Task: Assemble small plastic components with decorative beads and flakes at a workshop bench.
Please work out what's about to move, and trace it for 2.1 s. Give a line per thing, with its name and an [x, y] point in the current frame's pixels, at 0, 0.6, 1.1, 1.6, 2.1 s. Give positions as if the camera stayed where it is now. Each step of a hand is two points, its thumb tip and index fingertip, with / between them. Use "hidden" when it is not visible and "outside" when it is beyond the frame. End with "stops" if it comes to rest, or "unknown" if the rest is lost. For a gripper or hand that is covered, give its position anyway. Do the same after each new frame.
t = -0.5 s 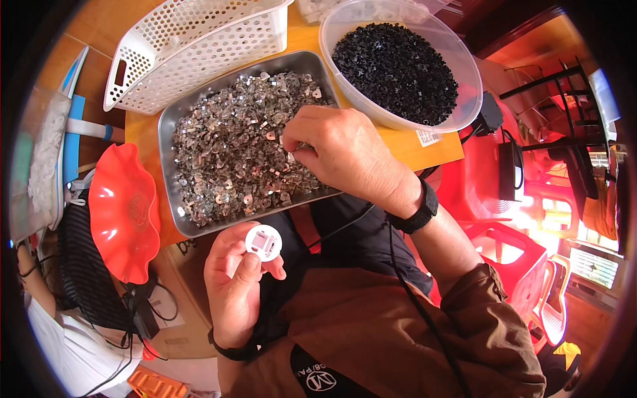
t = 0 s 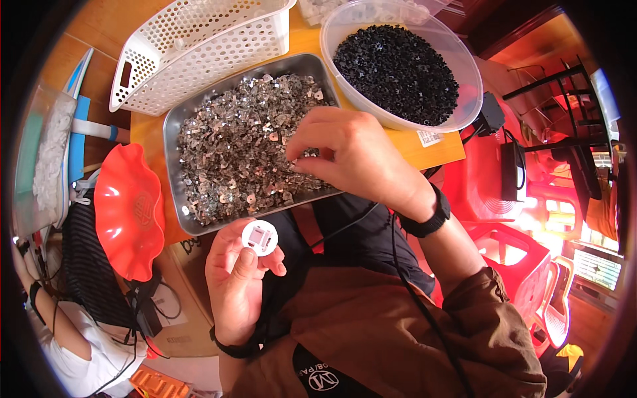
round white plastic disc: [260, 238] [291, 244] [303, 264] [306, 272] [309, 278]
small metal clip: [295, 161] [308, 243] [321, 269] [315, 272] hidden
left hand: [246, 252]/[252, 221] [280, 260]/[278, 225] [278, 268]/[303, 237] [281, 270]/[309, 249] [281, 259]/[319, 256]
right hand: [305, 166]/[302, 158] [319, 252]/[318, 241] [332, 272]/[334, 269] [334, 275]/[326, 268] [320, 274]/[313, 266]

